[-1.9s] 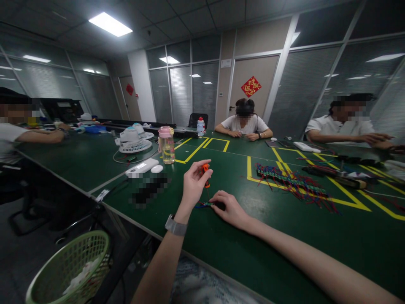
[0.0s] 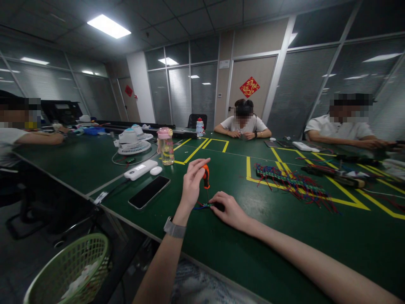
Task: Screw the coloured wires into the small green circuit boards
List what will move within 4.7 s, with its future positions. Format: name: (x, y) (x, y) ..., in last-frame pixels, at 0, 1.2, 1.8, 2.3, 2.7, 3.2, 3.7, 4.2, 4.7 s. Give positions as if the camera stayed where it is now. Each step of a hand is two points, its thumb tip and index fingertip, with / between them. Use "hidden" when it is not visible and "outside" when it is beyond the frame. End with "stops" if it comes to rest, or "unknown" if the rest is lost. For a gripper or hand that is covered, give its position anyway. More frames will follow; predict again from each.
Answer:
orange and black screwdriver: (206, 177) (206, 178) (204, 176) (191, 192) (194, 203) (192, 199) (183, 198) (184, 202) (184, 203)
small green circuit board with coloured wires: (206, 205) (207, 205) (206, 205) (207, 205) (207, 206) (209, 201) (207, 204) (285, 217) (298, 219)
left hand: (205, 169)/(209, 160) (210, 171)/(209, 162) (206, 167)/(206, 159) (207, 195)/(208, 186) (203, 208)/(204, 206) (202, 202)/(207, 192) (194, 194)/(196, 189) (195, 195)/(196, 193) (195, 196)/(197, 194)
right hand: (213, 207)/(208, 205) (214, 207)/(211, 206) (213, 207)/(208, 209) (213, 207)/(208, 208) (212, 206)/(209, 210) (217, 200)/(215, 203) (210, 205)/(211, 206) (291, 216)/(288, 218) (307, 223)/(306, 223)

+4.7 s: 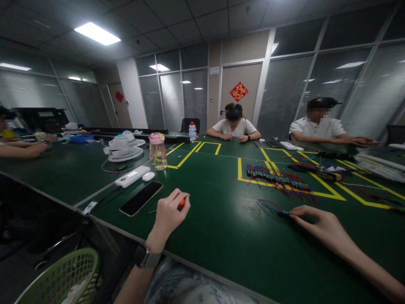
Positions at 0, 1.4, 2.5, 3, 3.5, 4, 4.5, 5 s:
small green circuit board with coloured wires: (284, 214) (285, 214) (286, 214) (294, 214) stops
right hand: (291, 216)/(292, 217) (292, 216)/(290, 217) (296, 223)/(289, 220) (300, 216)/(300, 219) (301, 216)/(300, 218) (302, 214)/(301, 216) (301, 215)/(300, 217) (302, 216)/(298, 212)

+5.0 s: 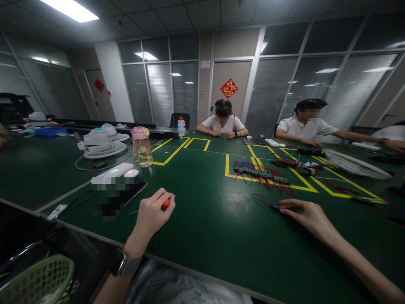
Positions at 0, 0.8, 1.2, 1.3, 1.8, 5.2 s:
small green circuit board with coloured wires: (276, 207) (276, 207) (276, 207) (276, 207) (277, 208) (279, 179)
right hand: (281, 209)/(279, 205) (281, 210)/(278, 204) (282, 210)/(278, 205) (282, 210)/(278, 205) (282, 210)/(278, 208) (284, 176)/(278, 178)

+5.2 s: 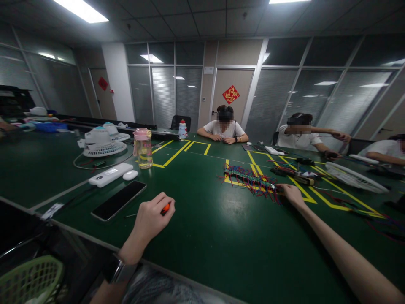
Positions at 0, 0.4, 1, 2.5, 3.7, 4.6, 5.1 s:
orange and black screwdriver: (161, 211) (161, 211) (161, 211) (161, 210) (179, 187) (187, 186) (189, 188)
small green circuit board with coloured wires: (227, 170) (227, 170) (226, 171) (199, 175) (186, 218) stops
left hand: (173, 202)/(173, 204) (173, 202)/(173, 204) (172, 203)/(173, 204) (172, 203)/(173, 204) (182, 176)/(186, 179) (187, 175)/(196, 172) (193, 178)/(197, 177)

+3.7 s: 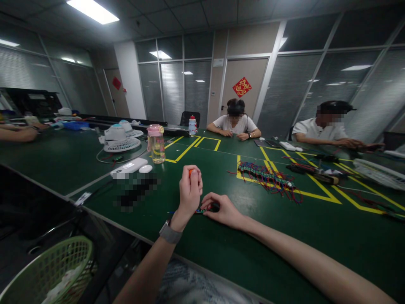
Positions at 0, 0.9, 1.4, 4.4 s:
orange and black screwdriver: (192, 181) (201, 181) (203, 182) (197, 185)
left hand: (196, 170)/(199, 173) (201, 169)/(209, 167) (206, 173)/(210, 172) (196, 175)/(201, 170)

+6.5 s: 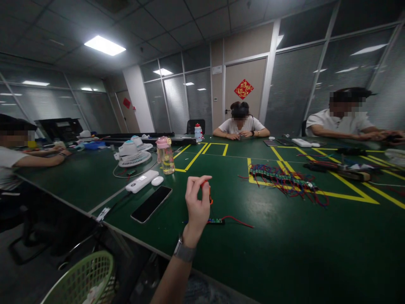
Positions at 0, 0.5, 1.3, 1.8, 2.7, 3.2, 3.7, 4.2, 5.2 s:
orange and black screwdriver: (209, 195) (217, 190) (213, 188) (212, 190) (212, 189) (214, 188) (211, 187) stops
left hand: (206, 184)/(211, 178) (216, 182)/(225, 176) (217, 181)/(218, 172) (218, 178)/(220, 175) (218, 180)/(219, 175) (214, 178)/(219, 172) (209, 177)/(215, 171) (209, 177)/(213, 169) (211, 179)/(209, 166)

